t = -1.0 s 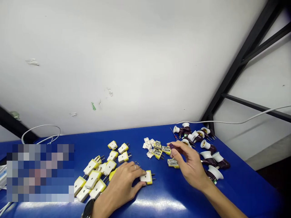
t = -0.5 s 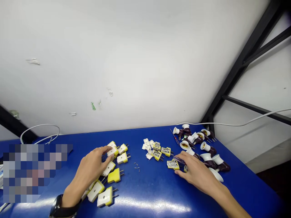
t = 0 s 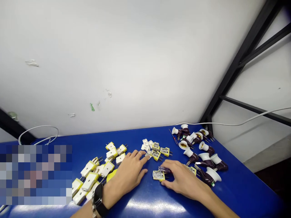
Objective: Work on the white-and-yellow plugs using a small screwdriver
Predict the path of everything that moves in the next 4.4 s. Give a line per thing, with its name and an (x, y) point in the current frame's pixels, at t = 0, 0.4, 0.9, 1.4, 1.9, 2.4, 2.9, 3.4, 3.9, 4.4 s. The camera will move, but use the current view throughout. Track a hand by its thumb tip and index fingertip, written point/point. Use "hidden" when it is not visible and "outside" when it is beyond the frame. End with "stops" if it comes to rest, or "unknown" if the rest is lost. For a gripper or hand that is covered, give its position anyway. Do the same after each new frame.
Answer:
small purple-handled screwdriver: (165, 170) (163, 171) (161, 172) (159, 172) (158, 173) (167, 159) (171, 160) (169, 158) (164, 158) (162, 159)
yellow two-pin plug body: (159, 175) (155, 176) (154, 176) (151, 177) (152, 179) (149, 179) stops
white plug cover: (148, 156) (149, 167) (150, 174) (149, 177) (150, 179) (147, 179) stops
tiny metal screw: hidden hidden hidden hidden hidden hidden (137, 167) (137, 166) (144, 163) (144, 165)
left hand: (145, 169)/(149, 158) (145, 170)/(147, 169) (147, 176)/(153, 166) (147, 182)/(151, 176) (149, 184)/(151, 180) (132, 168)/(136, 167) (132, 167)/(133, 171) (133, 163)/(138, 166) (145, 161)/(144, 164) (144, 161)/(145, 163)
right hand: (164, 182)/(160, 170) (160, 184)/(157, 173) (157, 184)/(155, 176) (153, 187)/(150, 170) (151, 189)/(150, 177) (162, 158)/(158, 162) (169, 154)/(162, 158) (172, 151)/(165, 154) (170, 154)/(163, 155) (169, 155)/(162, 156)

